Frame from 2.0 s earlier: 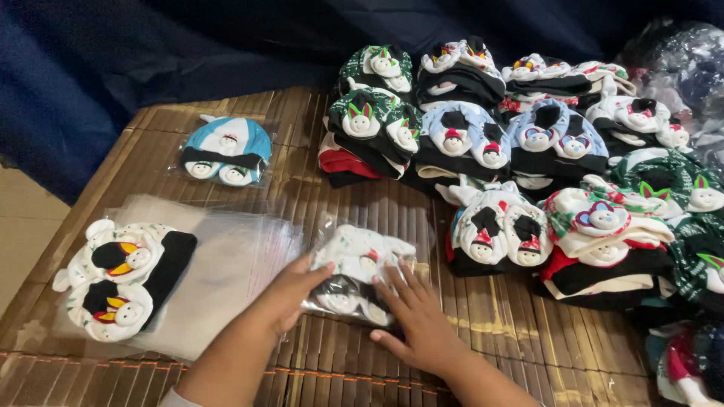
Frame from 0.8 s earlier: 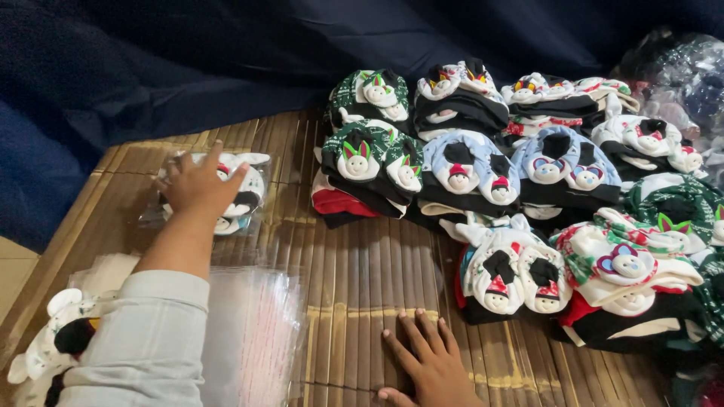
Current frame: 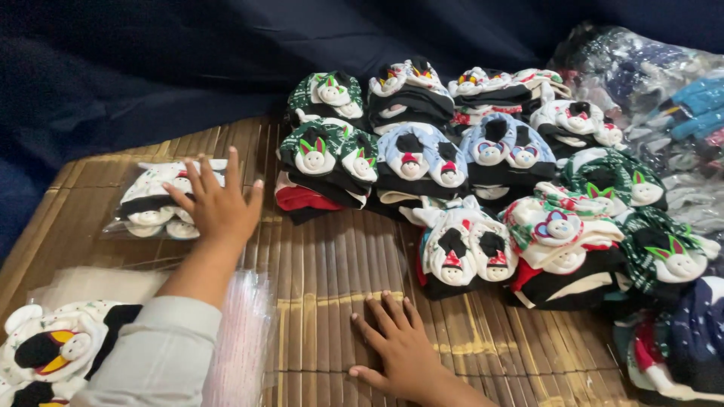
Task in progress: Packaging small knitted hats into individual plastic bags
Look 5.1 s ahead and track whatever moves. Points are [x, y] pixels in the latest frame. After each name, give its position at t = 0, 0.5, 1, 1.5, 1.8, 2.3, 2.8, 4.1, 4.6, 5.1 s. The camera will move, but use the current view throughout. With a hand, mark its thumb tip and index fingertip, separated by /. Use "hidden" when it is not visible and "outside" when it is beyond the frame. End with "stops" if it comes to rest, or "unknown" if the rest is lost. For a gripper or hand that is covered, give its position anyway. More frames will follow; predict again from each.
green knitted bunny hat: [326, 162] [326, 162] [326, 162] [326, 162] [335, 169] [336, 157] [334, 163] [336, 100] [353, 290] [367, 311]
green bunny bootie: [313, 147] [313, 147] [313, 147] [313, 147] [324, 155] [324, 146] [321, 151] [331, 93] [339, 307] [341, 351]
green bunny bootie: [361, 158] [361, 158] [361, 158] [361, 158] [361, 158] [364, 150] [358, 160] [364, 89] [378, 284] [381, 335]
left hand: [257, 181]/[231, 148] [427, 250]/[410, 246] [343, 194]/[323, 196] [300, 153]/[282, 163] [327, 151]/[296, 144] [325, 149]/[299, 139] [328, 152]/[293, 145] [316, 75]/[301, 78] [332, 301]/[315, 278] [326, 334]/[325, 310]
right hand: [351, 370]/[355, 314] [394, 336]/[395, 319] [480, 312]/[473, 301] [452, 317]/[447, 308] [449, 318]/[444, 309] [417, 307]/[415, 300] [391, 184]/[402, 174] [379, 120]/[353, 75] [382, 320]/[357, 298] [367, 395]/[359, 347]

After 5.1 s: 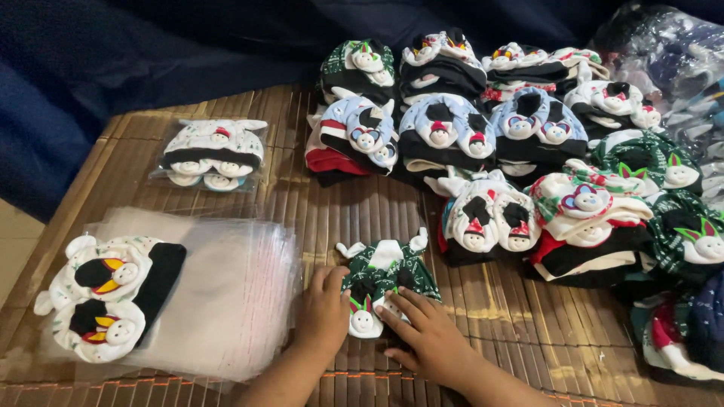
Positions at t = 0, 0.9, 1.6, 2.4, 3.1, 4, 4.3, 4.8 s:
green knitted bunny hat: [388, 274] [383, 289] [383, 289] [379, 277] [383, 271] [380, 272] [376, 271] [382, 269]
green bunny bootie: [361, 309] [323, 268] [306, 284] [306, 284] [306, 284] [306, 284] [306, 284] [306, 272]
green bunny bootie: [400, 296] [462, 278] [450, 291] [454, 282] [382, 317] [409, 310] [402, 315] [407, 316]
left hand: [345, 295]/[346, 272] [322, 297]/[328, 259] [360, 331]/[369, 301] [367, 306]/[380, 279] [370, 281]/[375, 265] [362, 304]/[366, 292] [362, 306]/[364, 287] [349, 297]/[350, 282]
right hand: [383, 352]/[378, 307] [476, 295]/[476, 274] [464, 335]/[442, 303] [467, 307]/[463, 284] [381, 343]/[368, 312] [408, 331]/[407, 296] [391, 314]/[385, 291] [303, 309]/[303, 259]

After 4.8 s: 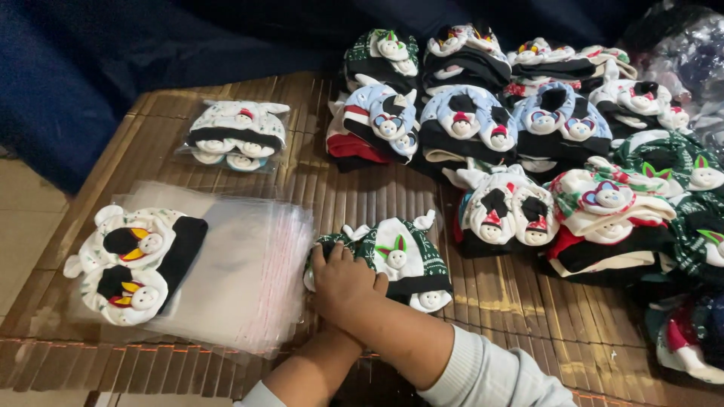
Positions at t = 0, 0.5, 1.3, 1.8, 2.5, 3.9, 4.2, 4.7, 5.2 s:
green bunny bootie: [325, 258] [374, 242] [383, 275] [380, 294] [377, 306] [388, 315] stops
left hand: [366, 285]/[367, 270] [377, 292]/[381, 273] [361, 270]/[363, 259] [351, 284]/[355, 269] [349, 297]/[351, 285] [377, 256]/[379, 241] [385, 261]/[382, 226] [364, 236]/[359, 218] [358, 220]/[358, 213]
right hand: [321, 294]/[322, 244] [402, 247]/[389, 231] [383, 324]/[371, 290] [388, 314]/[382, 286] [412, 321]/[394, 306] [420, 267]/[415, 250] [393, 271]/[389, 238] [390, 279]/[381, 250] [390, 285]/[378, 264]

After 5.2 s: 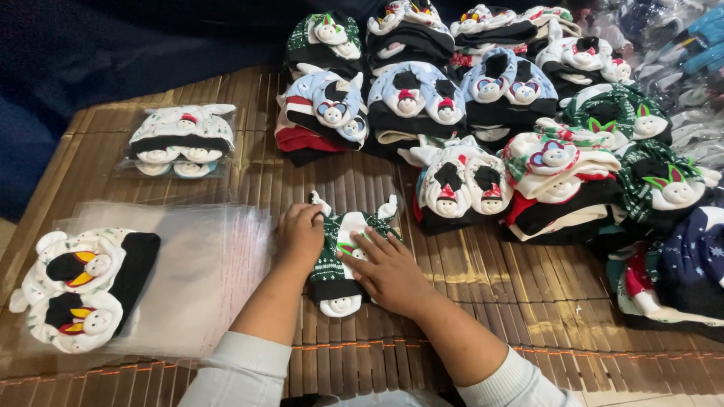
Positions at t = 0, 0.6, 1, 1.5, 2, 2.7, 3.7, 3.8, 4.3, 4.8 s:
clear plastic bag: hidden hidden hidden hidden hidden hidden [176, 287] [181, 290] [188, 286] [293, 277]
left hand: [321, 217]/[322, 209] [364, 264]/[343, 235] [366, 270]/[347, 238] [365, 269]/[348, 237] [366, 278]/[344, 237] [339, 298]/[318, 268] [197, 300]/[184, 291] [192, 302]/[180, 291] [193, 285]/[173, 270] [213, 290]/[180, 271]
right hand: [353, 276]/[340, 257] [390, 224]/[385, 210] [380, 224]/[370, 214] [384, 218]/[377, 210] [370, 268]/[366, 235] [408, 291]/[398, 264] [251, 315]/[235, 290] [233, 308]/[213, 279] [241, 268]/[228, 273] [344, 233]/[336, 237]

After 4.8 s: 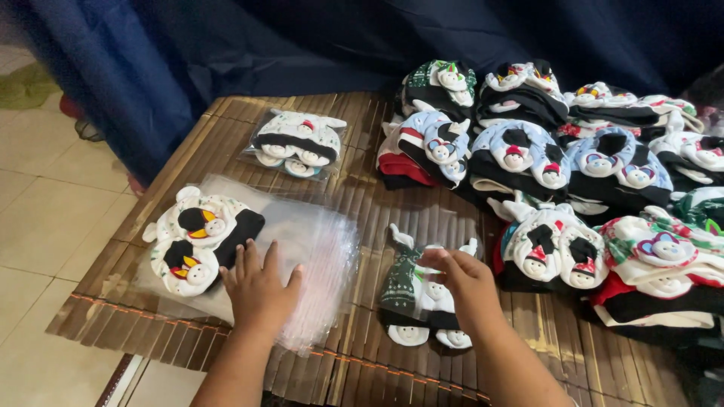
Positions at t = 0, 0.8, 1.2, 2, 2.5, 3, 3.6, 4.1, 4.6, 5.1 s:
green knitted bunny hat: [428, 287] [428, 287] [435, 280] [449, 279] [449, 265] [445, 272] [495, 274] [523, 282] [525, 293] [481, 330]
green bunny bootie: [408, 333] [408, 333] [408, 333] [439, 328] hidden hidden hidden hidden hidden hidden
green bunny bootie: [454, 337] [454, 337] [461, 326] [477, 324] hidden hidden hidden hidden hidden hidden
clear plastic bag: [379, 277] [343, 272] [326, 267] [325, 266] [325, 266] [320, 277] [363, 260] [393, 247] [406, 252] [410, 257]
left hand: [300, 268]/[275, 244] [328, 284]/[343, 243] [323, 278]/[335, 248] [438, 293]/[420, 253] [453, 295]/[446, 270] [285, 337]/[307, 295] [351, 303]/[346, 304] [385, 291]/[381, 283] [395, 301]/[403, 258] [409, 302]/[411, 257]
right hand: [438, 250]/[427, 252] [479, 302]/[497, 296] [463, 299]/[483, 297] [466, 298]/[493, 281] [448, 310]/[462, 275] [459, 306]/[469, 274] [509, 300]/[524, 269] [538, 309]/[556, 277] [547, 337]/[560, 293] [518, 365]/[506, 326]

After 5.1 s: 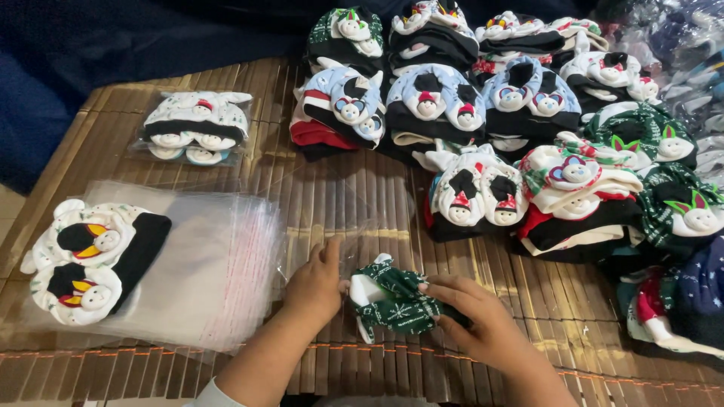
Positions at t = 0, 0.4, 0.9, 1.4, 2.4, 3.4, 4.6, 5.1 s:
green knitted bunny hat: [398, 298] [389, 291] [389, 274] [374, 263] [343, 248] [354, 238] [339, 219] [332, 222]
clear plastic bag: [330, 237] [338, 246] [346, 250] [342, 240] [341, 238] [351, 238] [344, 229] [342, 232]
left hand: [341, 283]/[335, 237] [339, 272]/[348, 238] [360, 267]/[368, 246] [371, 286]/[379, 257] [375, 282]/[377, 249] [388, 293]/[391, 263] [390, 300]/[400, 274] [359, 315]/[382, 282]
right hand: [440, 323]/[422, 289] [427, 309]/[414, 274] [414, 294]/[424, 262] [392, 303]/[408, 273] [358, 303]/[377, 265] [378, 285]/[385, 253] [342, 275]/[330, 238] [362, 296]/[345, 255]

